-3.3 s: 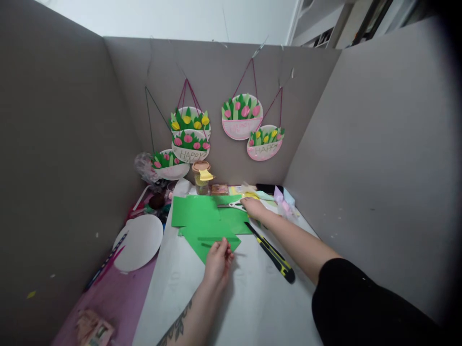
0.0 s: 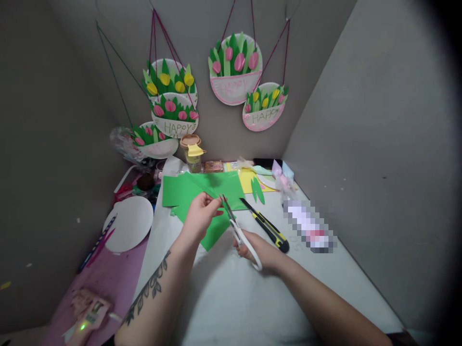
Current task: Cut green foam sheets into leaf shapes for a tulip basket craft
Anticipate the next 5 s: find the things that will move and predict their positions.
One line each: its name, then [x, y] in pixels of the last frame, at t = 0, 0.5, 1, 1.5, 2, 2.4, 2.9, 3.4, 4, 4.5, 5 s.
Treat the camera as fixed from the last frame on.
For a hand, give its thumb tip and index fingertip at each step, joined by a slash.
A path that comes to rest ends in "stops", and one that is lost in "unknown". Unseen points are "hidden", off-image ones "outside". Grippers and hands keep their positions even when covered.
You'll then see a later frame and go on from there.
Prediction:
narrow green foam leaf piece: [212, 196] [211, 194] [209, 193] [203, 186] [202, 185] [202, 185] [202, 186] [205, 183] [212, 185] [212, 186] [217, 189]
left hand: [224, 197]/[214, 204] [223, 197]/[214, 202] [223, 198]/[214, 203] [219, 193]/[214, 202] [219, 193]/[213, 203] [219, 193]/[213, 203] [219, 193]/[212, 202] [221, 195]/[216, 202] [226, 199]/[221, 206] [224, 199]/[219, 205] [228, 204]/[223, 210]

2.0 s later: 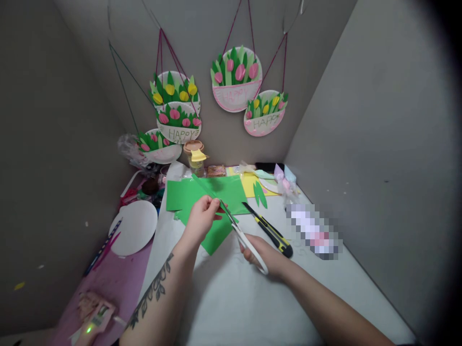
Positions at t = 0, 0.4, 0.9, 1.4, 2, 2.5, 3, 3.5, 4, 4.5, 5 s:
narrow green foam leaf piece: [206, 189] [205, 190] [205, 191] [209, 187] [215, 190] [215, 191] [220, 193] [216, 193] [224, 198] [225, 198] [218, 199]
left hand: [222, 197]/[217, 207] [222, 197]/[216, 207] [222, 197]/[216, 207] [224, 199]/[219, 206] [229, 203]/[224, 210] [227, 203]/[222, 210] [231, 208]/[226, 214] [224, 202]/[220, 207] [232, 207]/[228, 213] [231, 207]/[228, 213] [222, 199]/[218, 205]

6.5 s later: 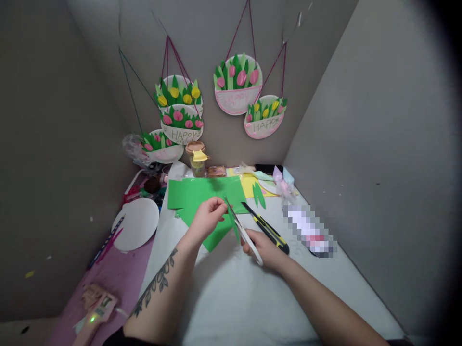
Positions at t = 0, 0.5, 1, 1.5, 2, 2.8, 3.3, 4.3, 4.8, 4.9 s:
narrow green foam leaf piece: [232, 219] [229, 221] [231, 225] [232, 229] [235, 233] [230, 213] [240, 223] [245, 223] [240, 228] [240, 228]
left hand: [229, 205]/[226, 210] [225, 204]/[222, 208] [226, 205]/[222, 211] [229, 211]/[225, 217] [233, 215]/[229, 221] [220, 198]/[217, 204] [231, 204]/[227, 211] [249, 223]/[243, 232] [235, 213]/[238, 219] [235, 213]/[237, 217]
right hand: [244, 249]/[243, 247] [245, 251]/[243, 249] [244, 251]/[243, 250] [242, 248]/[243, 247] [240, 246]/[243, 247] [242, 235]/[245, 237] [248, 227]/[245, 225] [246, 231]/[250, 241] [244, 239]/[254, 248] [245, 239]/[254, 247]

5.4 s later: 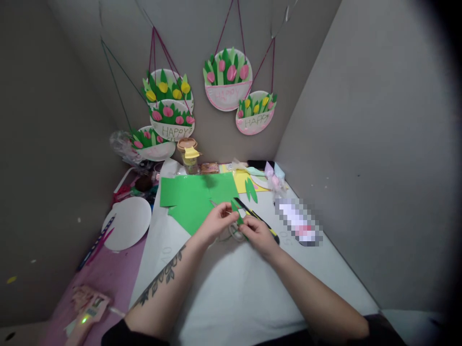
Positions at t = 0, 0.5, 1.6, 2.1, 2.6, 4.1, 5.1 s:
white-handled scissors: [231, 225] [231, 225] [231, 225] [231, 225] [231, 225] [231, 225] [231, 212]
narrow green foam leaf piece: [238, 213] [229, 213] [239, 211] [229, 219] [249, 188] stops
left hand: [238, 211]/[235, 212] [227, 203]/[217, 210] [234, 209]/[229, 205] [218, 205]/[216, 215] [202, 201]/[205, 207] [178, 206]/[173, 204] [189, 214]/[193, 207]
right hand: [239, 225]/[246, 233] [239, 225]/[242, 230] [242, 219]/[243, 222] [238, 222]/[241, 226] [250, 190]/[252, 192] [233, 233]/[230, 235] [235, 217]/[233, 206]

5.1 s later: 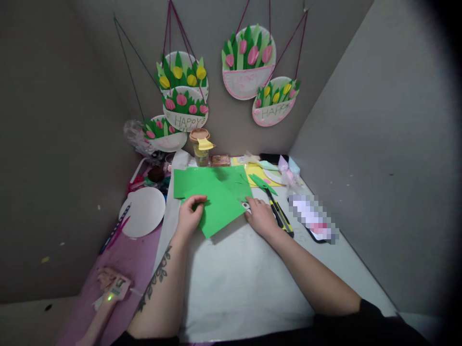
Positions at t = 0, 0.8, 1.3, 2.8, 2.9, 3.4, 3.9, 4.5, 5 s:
white-handled scissors: [248, 207] [281, 210] stops
left hand: [203, 206]/[206, 199] [206, 207]/[207, 198] [228, 223]/[229, 219] [222, 220]/[222, 221] [220, 220]/[220, 221] [210, 222]/[213, 223] [222, 218]/[220, 221] stops
right hand: [248, 211]/[246, 199] [240, 219]/[232, 216] [236, 220]/[235, 222] [238, 217]/[237, 218] [239, 217]/[238, 219] [243, 216]/[242, 218] [237, 219]/[239, 218] [239, 217]/[238, 217] [241, 216]/[238, 218]

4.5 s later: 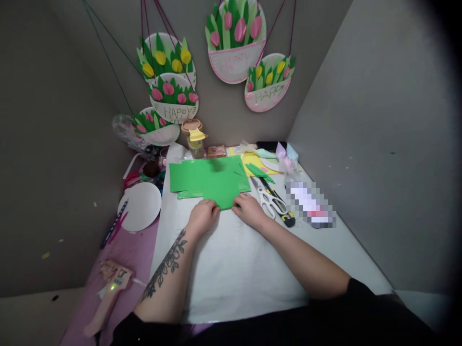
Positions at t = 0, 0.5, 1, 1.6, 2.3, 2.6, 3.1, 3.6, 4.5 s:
left hand: [217, 208]/[216, 212] [217, 208]/[216, 212] [216, 207]/[215, 211] [215, 208]/[215, 211] [219, 207]/[218, 211] [218, 207]/[218, 211] [207, 210]/[207, 214] [208, 210]/[211, 211] [209, 205]/[209, 208]

